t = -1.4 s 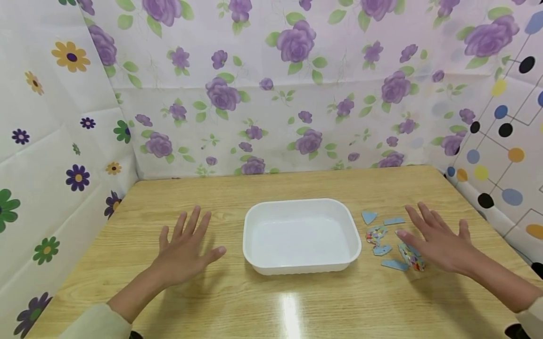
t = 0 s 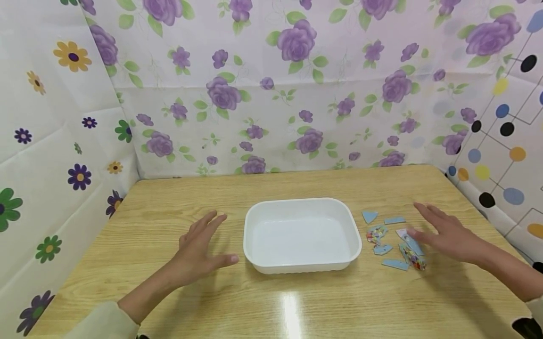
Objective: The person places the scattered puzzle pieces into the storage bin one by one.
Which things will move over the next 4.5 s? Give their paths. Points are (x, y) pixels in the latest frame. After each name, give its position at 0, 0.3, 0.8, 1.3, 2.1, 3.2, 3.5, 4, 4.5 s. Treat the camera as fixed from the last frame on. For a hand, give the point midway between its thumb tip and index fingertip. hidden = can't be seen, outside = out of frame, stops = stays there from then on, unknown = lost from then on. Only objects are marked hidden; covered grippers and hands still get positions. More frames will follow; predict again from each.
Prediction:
left hand: (231, 234) (234, 235) (240, 237) (245, 239) (250, 242) stops
right hand: (405, 214) (408, 220) (405, 224) (404, 230) (402, 236) (403, 240) stops

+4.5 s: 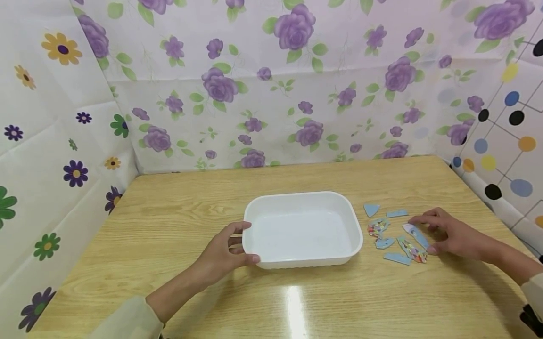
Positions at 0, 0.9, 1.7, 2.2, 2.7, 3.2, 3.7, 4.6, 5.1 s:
blue puzzle piece with white tip: (417, 236) (421, 230) (418, 210) (412, 198) (396, 192) (374, 191) (355, 186) (324, 186) (303, 194)
right hand: (408, 233) (414, 225) (412, 208) (406, 198) (390, 191) (369, 189) (350, 185) (320, 186) (300, 194)

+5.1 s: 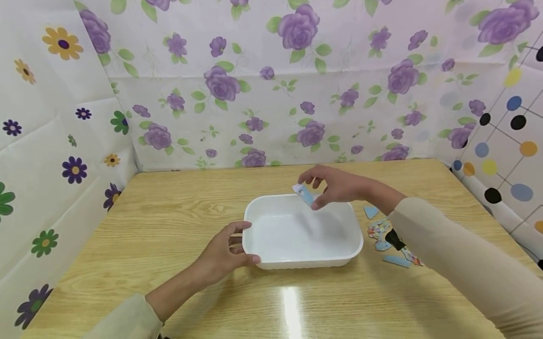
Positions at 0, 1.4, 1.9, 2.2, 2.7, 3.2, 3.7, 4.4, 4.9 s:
blue puzzle piece with white tip: (305, 195) (277, 217) (273, 224) (276, 226) (279, 229) stops
right hand: (301, 194) (274, 217) (269, 223) (270, 222) (280, 216) (295, 209) (312, 201) (342, 193) (360, 197)

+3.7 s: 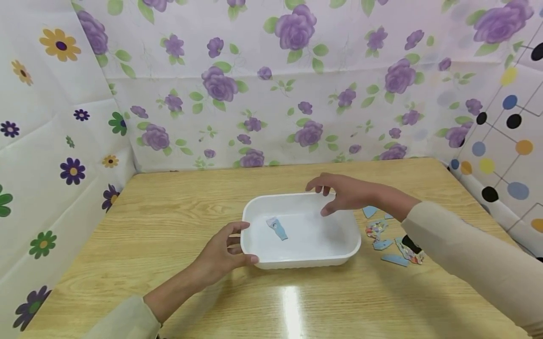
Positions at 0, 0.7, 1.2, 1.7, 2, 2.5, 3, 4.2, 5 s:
right hand: (310, 201) (340, 192) (358, 196) (376, 204) (386, 209) (393, 224) (397, 233) (398, 246) (399, 242)

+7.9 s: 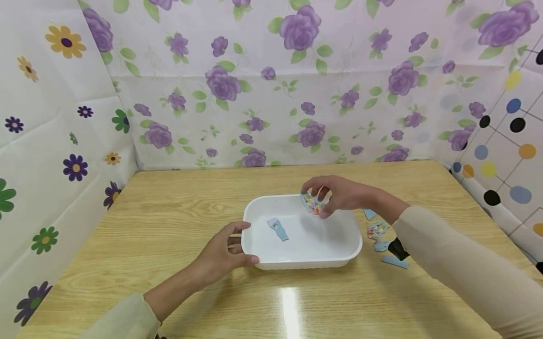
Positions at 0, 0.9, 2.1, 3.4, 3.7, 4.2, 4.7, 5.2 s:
long multicolored puzzle piece: (312, 204) (291, 233) stops
right hand: (307, 204) (287, 223) (304, 207) (341, 193) (354, 192) (373, 197) (384, 205) (392, 210)

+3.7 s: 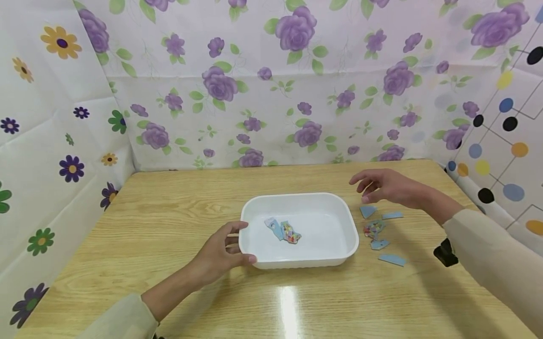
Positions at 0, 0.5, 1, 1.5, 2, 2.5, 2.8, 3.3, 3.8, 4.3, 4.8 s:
short blue strip puzzle piece: (392, 216) (392, 216) (392, 216) (392, 216) (392, 216) (394, 217) (394, 218) (394, 214) (395, 210) (397, 203) (386, 198)
right hand: (350, 191) (369, 196) (380, 204) (388, 209) (390, 211) (391, 213) (392, 214) (392, 212) (395, 209) (396, 202) (386, 196)

